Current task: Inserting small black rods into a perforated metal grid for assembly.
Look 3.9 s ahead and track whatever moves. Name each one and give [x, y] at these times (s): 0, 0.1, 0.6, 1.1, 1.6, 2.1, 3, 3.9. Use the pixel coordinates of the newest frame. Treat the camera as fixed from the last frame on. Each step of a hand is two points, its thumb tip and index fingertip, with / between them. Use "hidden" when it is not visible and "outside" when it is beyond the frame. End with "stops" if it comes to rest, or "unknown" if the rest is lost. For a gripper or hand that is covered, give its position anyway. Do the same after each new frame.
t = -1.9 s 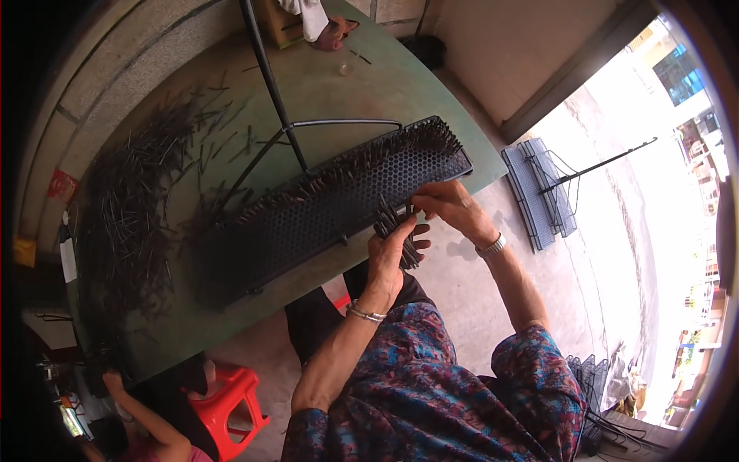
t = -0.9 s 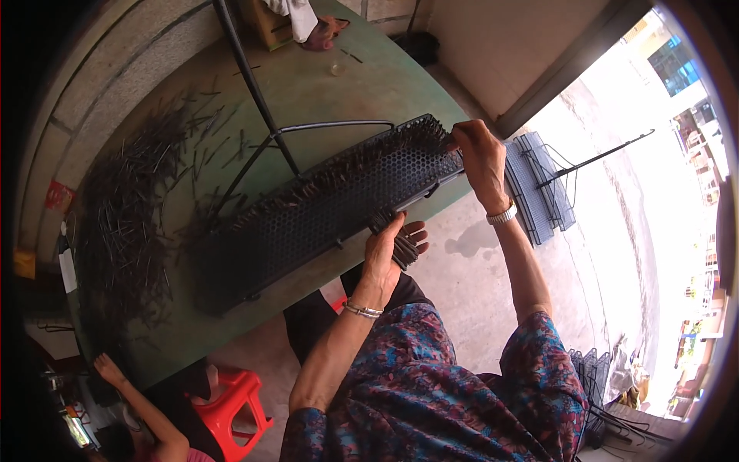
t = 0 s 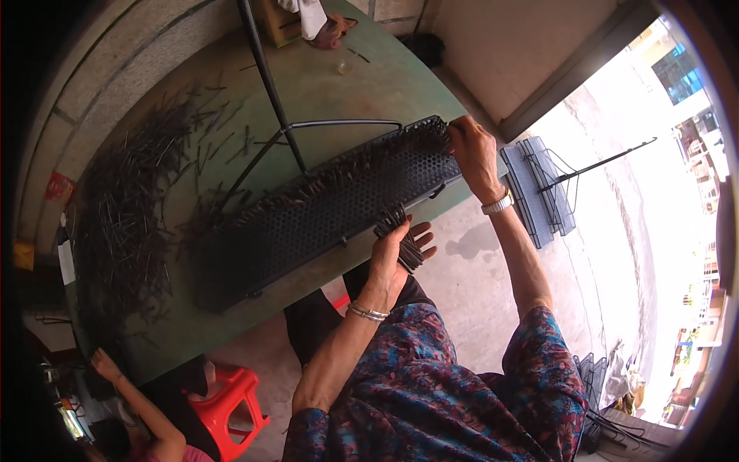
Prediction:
right hand: [454, 127]/[456, 125] [452, 127]/[452, 124] [451, 128]/[453, 127] [440, 128]/[440, 126] [444, 133]/[447, 131] [417, 200]/[413, 196] [472, 141]/[470, 139] [454, 145]/[452, 137]

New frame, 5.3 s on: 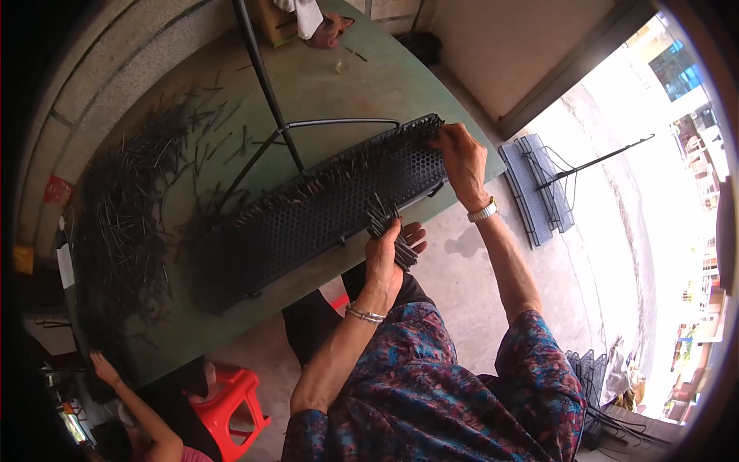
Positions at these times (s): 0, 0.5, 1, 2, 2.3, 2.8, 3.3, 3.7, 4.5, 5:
left hand: [397, 218]/[403, 217] [401, 218]/[407, 219] [405, 220]/[409, 218] [395, 219]/[402, 219] [396, 221]/[403, 220] [392, 219]/[401, 218] [407, 229]/[415, 232] [390, 216]/[399, 214] [388, 220]/[397, 221] [393, 221]/[401, 223]
right hand: [445, 132]/[444, 128] [431, 134]/[431, 124] [411, 202]/[409, 202] [435, 130]/[435, 128] [432, 139]/[431, 135] [413, 183]/[413, 177] [414, 197]/[411, 200] [441, 145]/[441, 143] [432, 134]/[432, 131] [425, 135]/[425, 133]

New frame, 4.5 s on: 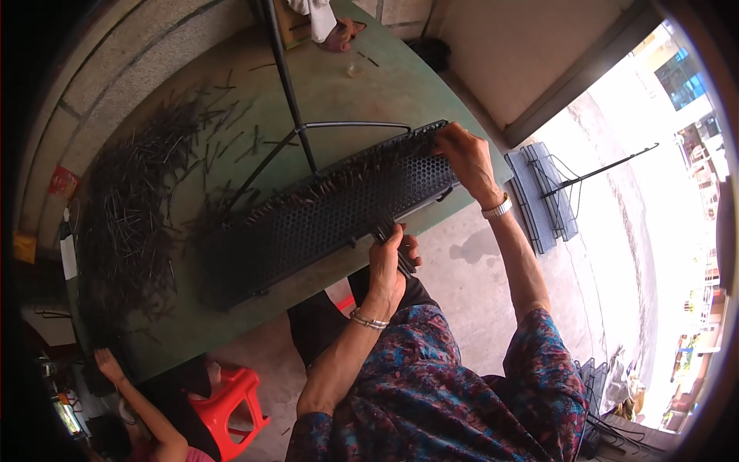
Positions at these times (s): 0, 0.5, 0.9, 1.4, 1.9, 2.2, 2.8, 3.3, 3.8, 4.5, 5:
left hand: [396, 223]/[405, 224] [402, 224]/[410, 226] [405, 225]/[409, 226] [406, 220]/[414, 222] [400, 226]/[408, 224] [398, 225]/[408, 226] [403, 223]/[410, 227] [411, 226]/[417, 227] [397, 224]/[406, 226] stops
right hand: [442, 140]/[442, 137] [434, 140]/[434, 139] [417, 177]/[415, 173] [423, 191]/[420, 194] [441, 140]/[441, 135] [432, 142]/[432, 138] [426, 150]/[427, 141] [410, 208]/[408, 210] [438, 140]/[438, 139] [431, 138]/[430, 136] [421, 141]/[423, 137]

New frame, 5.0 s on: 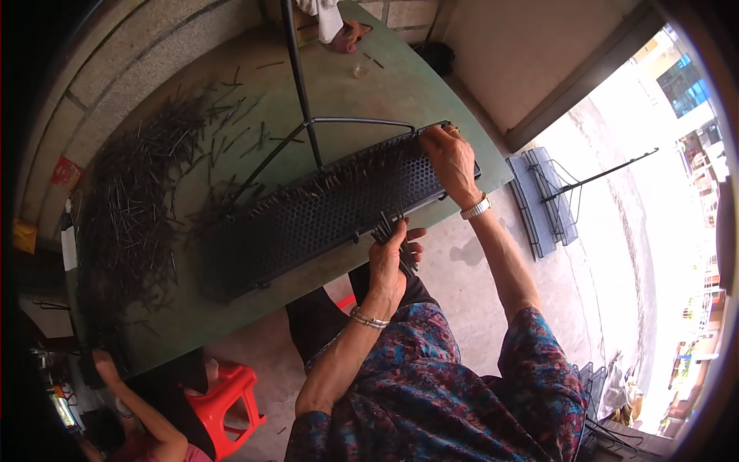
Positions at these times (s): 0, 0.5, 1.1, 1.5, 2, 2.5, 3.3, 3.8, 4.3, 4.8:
right hand: [425, 140]/[427, 136] [421, 149]/[422, 142] [415, 197]/[413, 198] [439, 145]/[438, 142] [435, 141]/[435, 139] [420, 146]/[420, 141] [414, 208]/[411, 209] [417, 203]/[415, 207] [439, 146]/[438, 146] [432, 141]/[433, 140]

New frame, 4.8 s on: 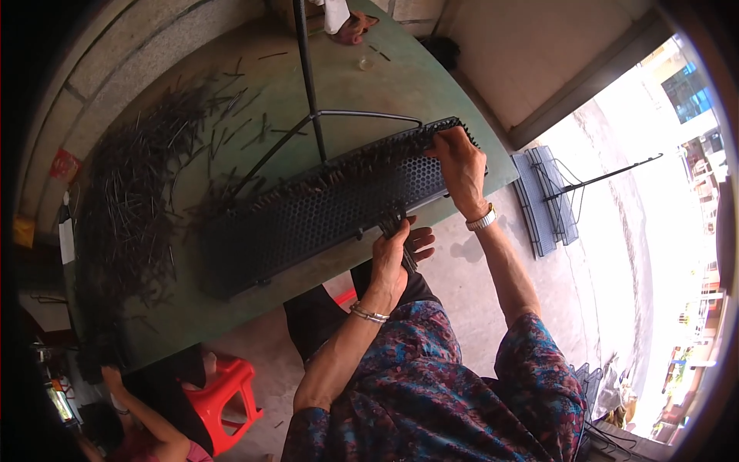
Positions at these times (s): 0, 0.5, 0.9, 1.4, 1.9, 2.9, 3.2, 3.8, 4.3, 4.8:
right hand: [439, 138]/[440, 137] [427, 142]/[428, 139] [416, 145]/[416, 138] [410, 194]/[409, 194] [419, 194]/[416, 198] [423, 137]/[419, 134] stops

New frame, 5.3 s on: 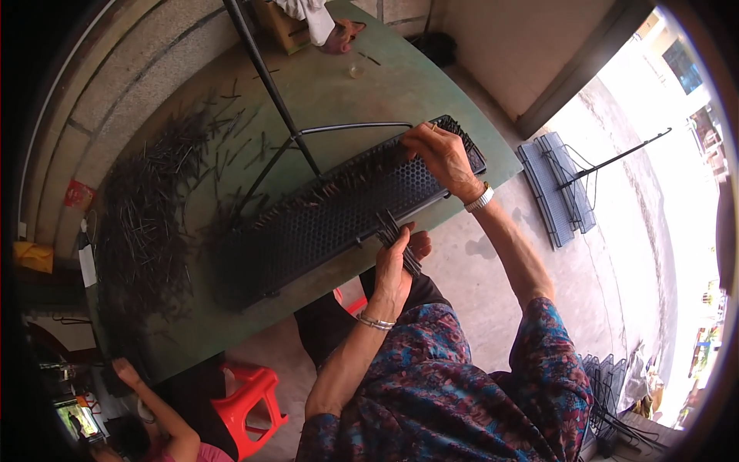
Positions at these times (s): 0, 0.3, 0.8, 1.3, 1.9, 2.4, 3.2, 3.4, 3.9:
bundle of small black rods: [398, 244] [399, 245] [398, 241] [398, 241] [404, 241] [408, 240] [413, 241] [417, 237] [408, 236]
left hand: [404, 227]/[413, 224] [404, 228]/[412, 225] [403, 228]/[413, 225] [402, 226]/[414, 225] [411, 226]/[423, 225] [423, 226]/[432, 227] [431, 229]/[437, 229] [435, 228]/[442, 227] [419, 215]/[427, 215]
right hand: [409, 143]/[408, 140] [409, 146]/[406, 142] [408, 152]/[406, 146] [405, 154]/[399, 147] [412, 207]/[410, 201] [429, 208]/[423, 203] [434, 211]/[432, 210] [438, 209]/[435, 209] [475, 150]/[473, 146]

